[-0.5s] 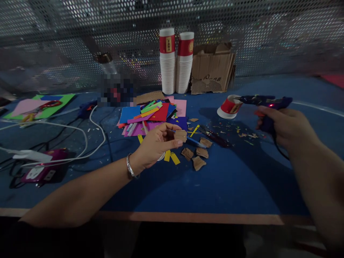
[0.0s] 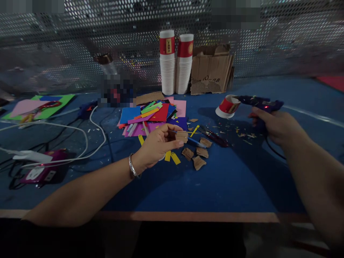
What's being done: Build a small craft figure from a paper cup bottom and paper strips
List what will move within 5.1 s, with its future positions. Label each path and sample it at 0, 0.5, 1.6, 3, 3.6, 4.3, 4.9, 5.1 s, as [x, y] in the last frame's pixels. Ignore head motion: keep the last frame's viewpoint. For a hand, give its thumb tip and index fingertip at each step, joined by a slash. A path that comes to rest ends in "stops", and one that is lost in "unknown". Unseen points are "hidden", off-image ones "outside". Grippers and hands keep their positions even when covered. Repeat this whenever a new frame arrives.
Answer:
blue hot glue gun: [259, 110] [255, 112] hidden [254, 118] stops
small brown cardboard piece: [182, 136] [182, 137] [181, 136] [172, 129] [177, 138] stops
yellow paper strip: [176, 158] [176, 158] [176, 158] [182, 150] [183, 136] [186, 136] [186, 136] [183, 132]
left hand: [186, 144]/[181, 131] [187, 146]/[182, 133] [186, 145]/[181, 131] [176, 133]/[171, 125] [184, 142]/[176, 135] [186, 140]/[176, 137] [186, 141]/[176, 138] [184, 138]/[174, 136]

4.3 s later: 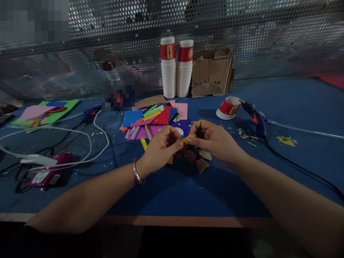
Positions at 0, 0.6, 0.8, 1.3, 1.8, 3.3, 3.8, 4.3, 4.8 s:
blue hot glue gun: [257, 119] [257, 119] [257, 119] [257, 119] [257, 119] [260, 117] [294, 87] [245, 103] [226, 116]
small brown cardboard piece: [180, 141] [181, 142] [181, 141] [180, 139] [179, 137] [178, 135] stops
yellow paper strip: [189, 138] [189, 138] [186, 135] [186, 132] [184, 133] [169, 134] [168, 136] [167, 133] [168, 133]
left hand: [189, 143]/[178, 140] [189, 144]/[179, 140] [186, 141]/[176, 138] [185, 140]/[179, 134] [186, 149]/[186, 136] [184, 143]/[179, 130] [185, 145]/[179, 130] stops
right hand: [185, 140]/[192, 135] [184, 144]/[187, 136] [185, 141]/[188, 134] [184, 141]/[188, 129] [185, 143]/[187, 132] [255, 124]/[265, 128] [279, 97]/[283, 101] [235, 120]/[247, 115] [224, 133]/[241, 133]

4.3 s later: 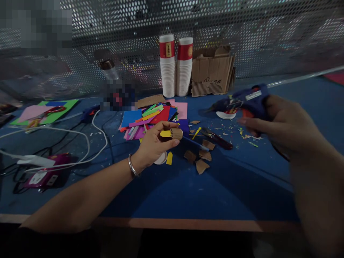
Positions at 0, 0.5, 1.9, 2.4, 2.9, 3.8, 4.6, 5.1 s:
blue hot glue gun: [246, 102] [226, 116] [223, 120] [222, 121] [223, 121] [223, 122] [227, 113] [256, 105]
right hand: [236, 120]/[248, 114] [223, 133]/[242, 133] [223, 136]/[238, 138] [224, 137]/[237, 138] [223, 135]/[239, 138] [225, 135]/[237, 138] [225, 130]/[235, 130] [255, 107]/[250, 113]

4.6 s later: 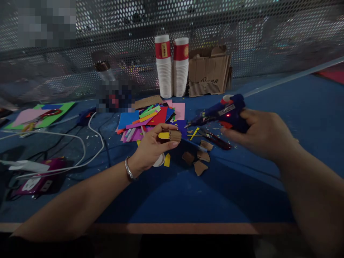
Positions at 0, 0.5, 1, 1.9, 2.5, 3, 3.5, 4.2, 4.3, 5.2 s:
blue hot glue gun: [224, 113] [253, 104] [251, 107] [247, 112] stops
small brown cardboard piece: [175, 135] [175, 136] [175, 137] [168, 130] [169, 131] [169, 130] [169, 130] [169, 130] [169, 131] [165, 127]
yellow paper strip: [164, 135] [163, 136] [163, 137] [157, 131] [158, 131] [157, 131] [158, 131] [158, 131] [158, 132] [155, 128]
left hand: [181, 146]/[176, 130] [180, 145]/[176, 130] [180, 147]/[176, 130] [175, 139]/[169, 123] [175, 140]/[170, 124] [175, 140]/[170, 124] [175, 139]/[169, 124] [175, 139]/[169, 124] [175, 139]/[169, 124] [171, 135]/[164, 120]
right hand: [223, 130]/[232, 130] [252, 107]/[247, 112] unknown

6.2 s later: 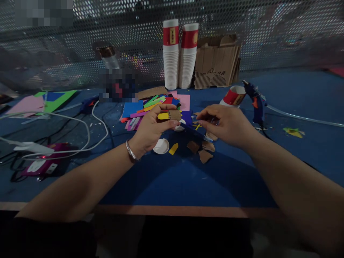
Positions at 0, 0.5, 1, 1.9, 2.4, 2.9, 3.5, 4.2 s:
small brown cardboard piece: [175, 115] [171, 113] [167, 110] [168, 110] [168, 110] [169, 112] [171, 113] [182, 128]
yellow paper strip: [163, 116] [160, 114] [156, 112] [157, 112] [156, 112] [158, 113] [160, 114] [170, 127]
yellow paper strip: [174, 149] [174, 149] [174, 149] [174, 154] [174, 155] [182, 179] [186, 203] [195, 133]
left hand: [183, 125]/[175, 109] [178, 120]/[170, 106] [174, 116]/[166, 103] [174, 117]/[167, 103] [174, 118]/[167, 104] [175, 120]/[169, 105] [178, 121]/[171, 106] [186, 139]/[184, 121]
right hand: [199, 124]/[196, 123] [180, 144]/[172, 142] [182, 147]/[171, 145] [181, 154]/[174, 151] [180, 155]/[175, 155] [185, 181]/[181, 183] [188, 204]/[184, 208] [201, 133]/[200, 135]

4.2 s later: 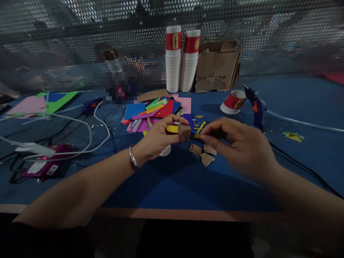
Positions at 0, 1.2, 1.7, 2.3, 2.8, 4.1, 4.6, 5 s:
small brown cardboard piece: [184, 130] [185, 135] [187, 141] [189, 137] [192, 132] [197, 132] [196, 129] [193, 129]
yellow paper strip: [173, 129] [174, 135] [177, 141] [178, 135] [180, 130] [185, 130] [184, 127] [181, 125]
yellow paper strip: [198, 135] [197, 138] [195, 142] [200, 137] [204, 133] [209, 135] [207, 133] [203, 133]
left hand: [188, 141]/[186, 124] [194, 143]/[188, 130] [194, 151]/[191, 135] [198, 139]/[189, 126] [193, 141]/[186, 120] [196, 132]/[187, 126] [194, 130]/[187, 121] [193, 131]/[183, 117]
right hand: [204, 136]/[203, 138] [198, 141]/[197, 133] [195, 145]/[193, 137] [203, 140]/[199, 138] [199, 138]/[203, 123] [201, 134]/[202, 126] [199, 132]/[201, 125] [198, 137]/[199, 128]

